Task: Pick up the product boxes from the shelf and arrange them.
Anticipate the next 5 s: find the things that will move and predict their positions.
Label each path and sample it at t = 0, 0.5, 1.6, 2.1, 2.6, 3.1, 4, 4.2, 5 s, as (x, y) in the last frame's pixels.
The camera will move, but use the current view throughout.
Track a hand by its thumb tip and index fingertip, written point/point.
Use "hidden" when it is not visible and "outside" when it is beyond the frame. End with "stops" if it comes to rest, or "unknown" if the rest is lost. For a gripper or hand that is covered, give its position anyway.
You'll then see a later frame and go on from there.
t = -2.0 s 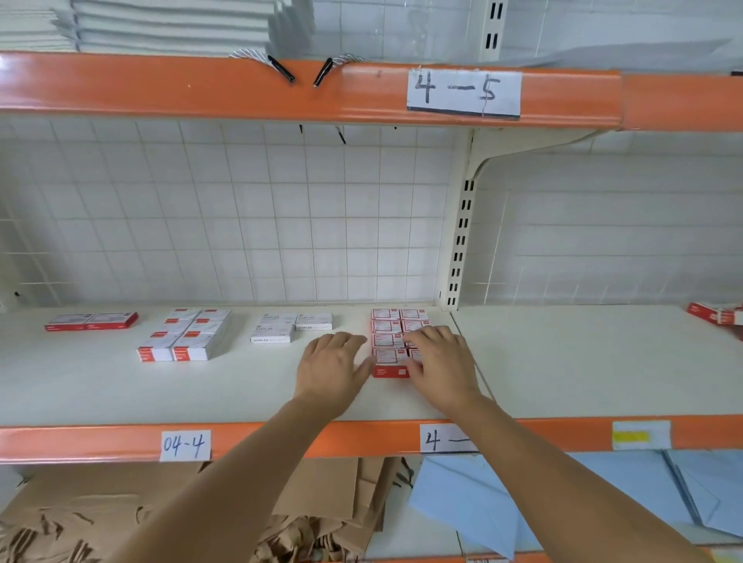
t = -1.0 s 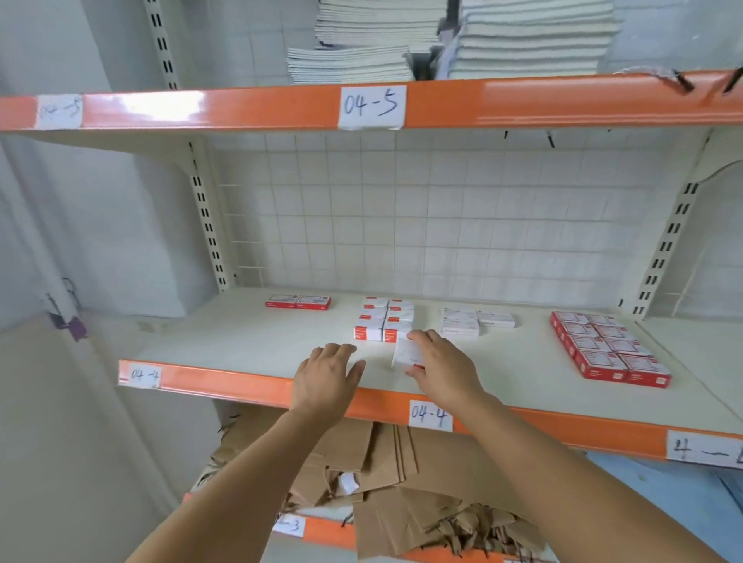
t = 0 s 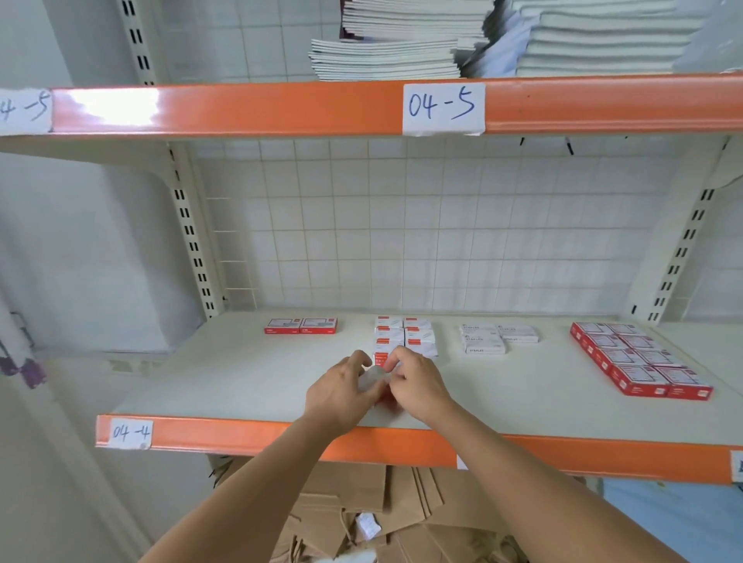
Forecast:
left hand: (384, 375)/(369, 362) (376, 384)/(379, 360) (376, 371)/(381, 354) (378, 370)/(384, 352) (397, 363)/(397, 347) (622, 422)/(618, 394) outside outside outside
right hand: (397, 374)/(383, 369) (392, 381)/(378, 356) (396, 371)/(401, 359) (396, 367)/(401, 358) (416, 366)/(419, 351) (687, 430)/(696, 407) outside outside outside

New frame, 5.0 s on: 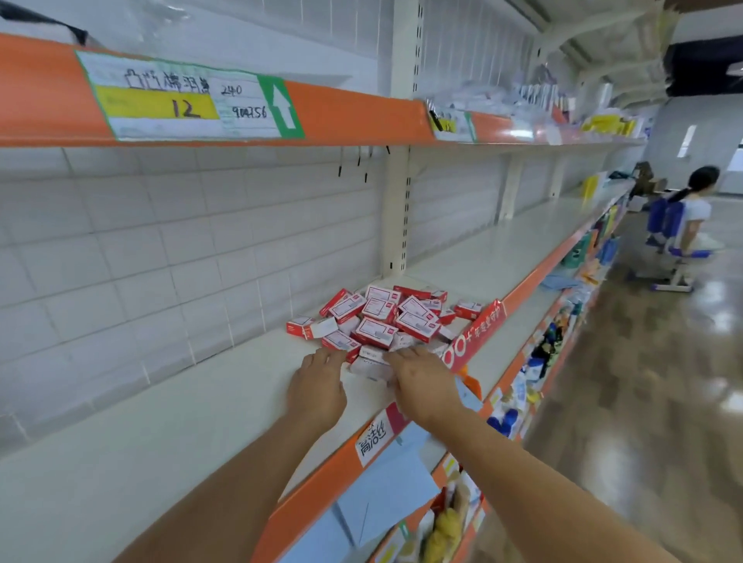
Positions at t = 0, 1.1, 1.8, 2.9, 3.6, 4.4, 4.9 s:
flat red and white box: (340, 344) (331, 366) (229, 422) hidden hidden hidden hidden
white staples box: (370, 367) (359, 372) (266, 400) hidden hidden hidden hidden
left hand: (337, 376)/(345, 343) (345, 371)/(328, 339) (245, 421)/(231, 397) unknown
right hand: (397, 372)/(383, 351) (364, 364)/(362, 343) (279, 403)/(259, 379) unknown

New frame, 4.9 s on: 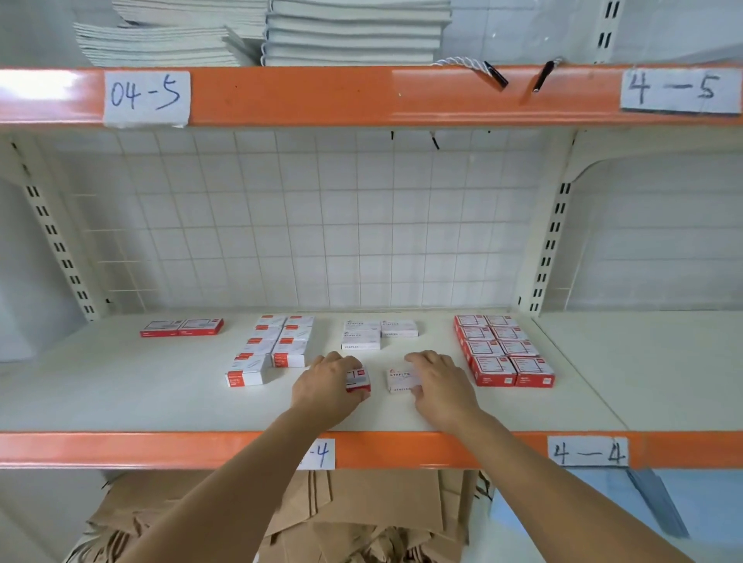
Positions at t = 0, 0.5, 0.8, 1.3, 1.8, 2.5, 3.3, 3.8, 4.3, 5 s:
flat red and white box: (356, 380) (357, 388) (357, 388) (357, 388) (350, 384) (171, 380) (147, 346) (149, 340) (144, 337) (128, 338)
white staples box: (402, 378) (406, 361) (401, 348) (396, 341) (402, 342) stops
left hand: (370, 383)/(360, 359) (359, 343)/(365, 332) (354, 341)/(364, 334) (355, 338)/(363, 335) (327, 344)/(336, 335) (116, 363)/(132, 361) (120, 344)/(132, 327) (134, 339)/(149, 329) (129, 337)/(143, 329) (229, 341)/(246, 329)
right hand: (414, 379)/(405, 348) (414, 357)/(414, 345) (411, 348)/(412, 335) (401, 339)/(404, 326) (352, 385)/(346, 366) (162, 383)/(172, 355) (150, 350)/(164, 330) (161, 343)/(169, 328) (163, 338)/(176, 324) (262, 345)/(286, 328)

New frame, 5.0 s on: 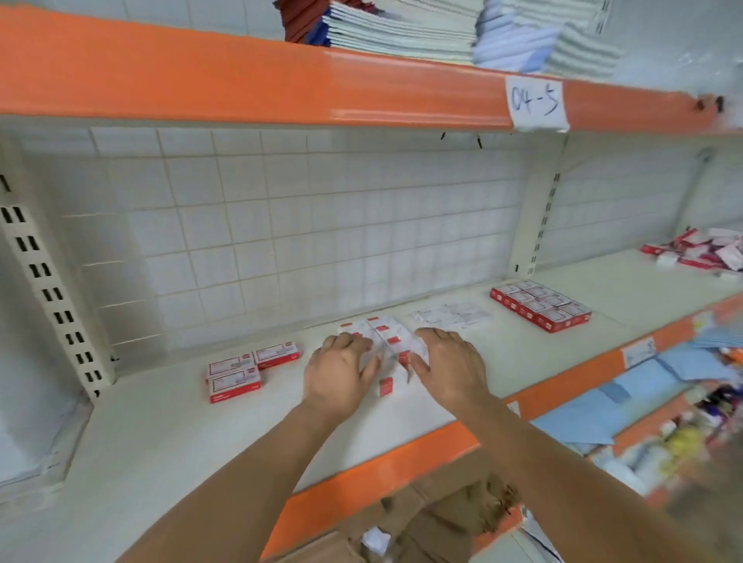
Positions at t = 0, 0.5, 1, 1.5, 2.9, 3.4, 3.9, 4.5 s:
white box with orange patch: (666, 260) (666, 260) (666, 260) (666, 260) hidden (677, 270) (675, 292) (648, 377)
white staples box: hidden hidden hidden outside (722, 270) (717, 270) (695, 286) (647, 342)
left hand: (375, 351)/(371, 337) (608, 363)/(593, 351) outside outside (685, 261)/(674, 249) (680, 267)/(676, 259) (686, 287)/(673, 277) (669, 377)/(647, 357)
right hand: (409, 346)/(415, 325) (654, 369)/(660, 351) outside outside (726, 276)/(712, 269) (725, 271)/(710, 263) (706, 284)/(688, 279) (660, 340)/(638, 329)

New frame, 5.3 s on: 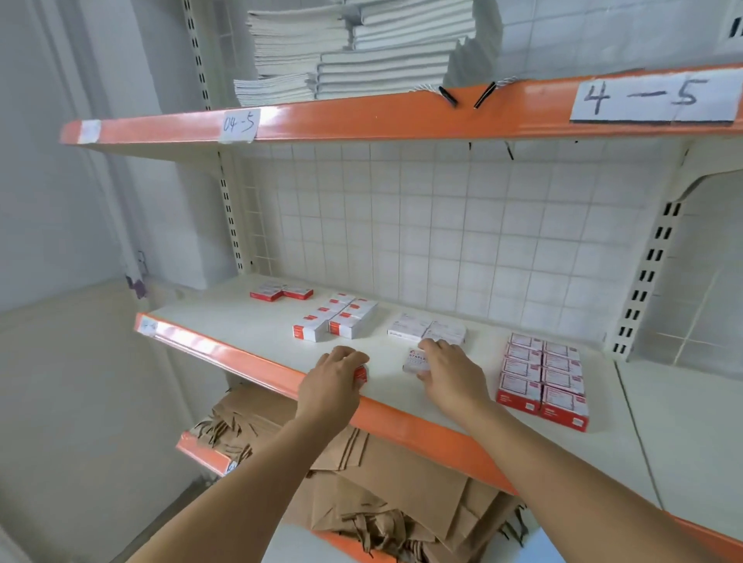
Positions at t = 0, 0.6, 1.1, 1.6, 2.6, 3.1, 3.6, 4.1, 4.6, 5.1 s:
white box with orange patch: (361, 374) hidden hidden hidden (333, 336) (332, 353) (325, 348) (328, 342) (322, 333) (321, 334)
white staples box: (416, 361) (385, 345) (392, 342) stops
left hand: (355, 372)/(367, 351) (361, 341)/(374, 330) (377, 341)/(381, 336) (389, 333)/(387, 325) (311, 322)/(319, 319) (302, 330)/(319, 319) (304, 328)/(319, 315) (301, 326)/(320, 314) (300, 326)/(322, 317) (321, 325)/(333, 316)
right hand: (423, 366)/(422, 346) (395, 349)/(394, 335) (408, 351)/(414, 344) (409, 341)/(417, 333) (333, 344)/(346, 324) (354, 342)/(364, 327) (328, 355)/(344, 340) (333, 346)/(349, 327) (330, 337)/(340, 323) (343, 339)/(359, 322)

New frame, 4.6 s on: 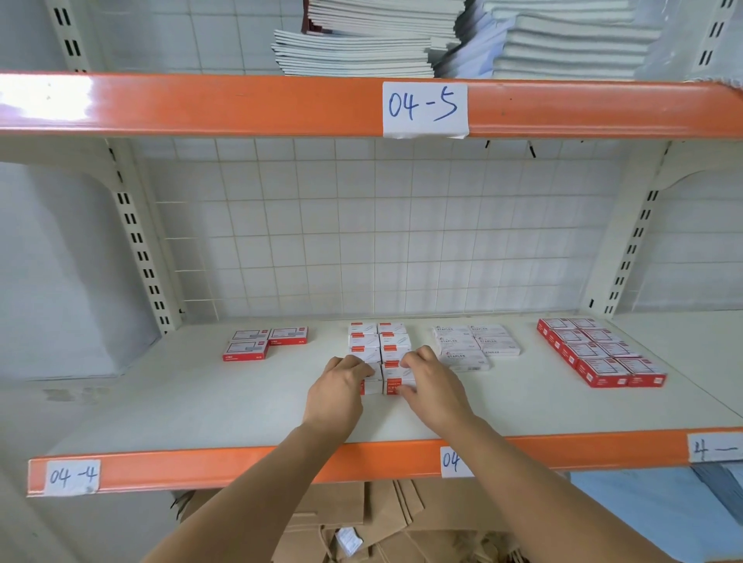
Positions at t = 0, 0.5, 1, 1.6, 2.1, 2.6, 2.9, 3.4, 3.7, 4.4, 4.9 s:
left hand: (350, 379)/(370, 358) (401, 370)/(400, 354) (599, 405)/(589, 384) outside outside outside outside outside outside outside outside
right hand: (400, 380)/(400, 359) (425, 377)/(428, 351) (655, 422)/(664, 395) outside outside outside outside outside outside outside outside

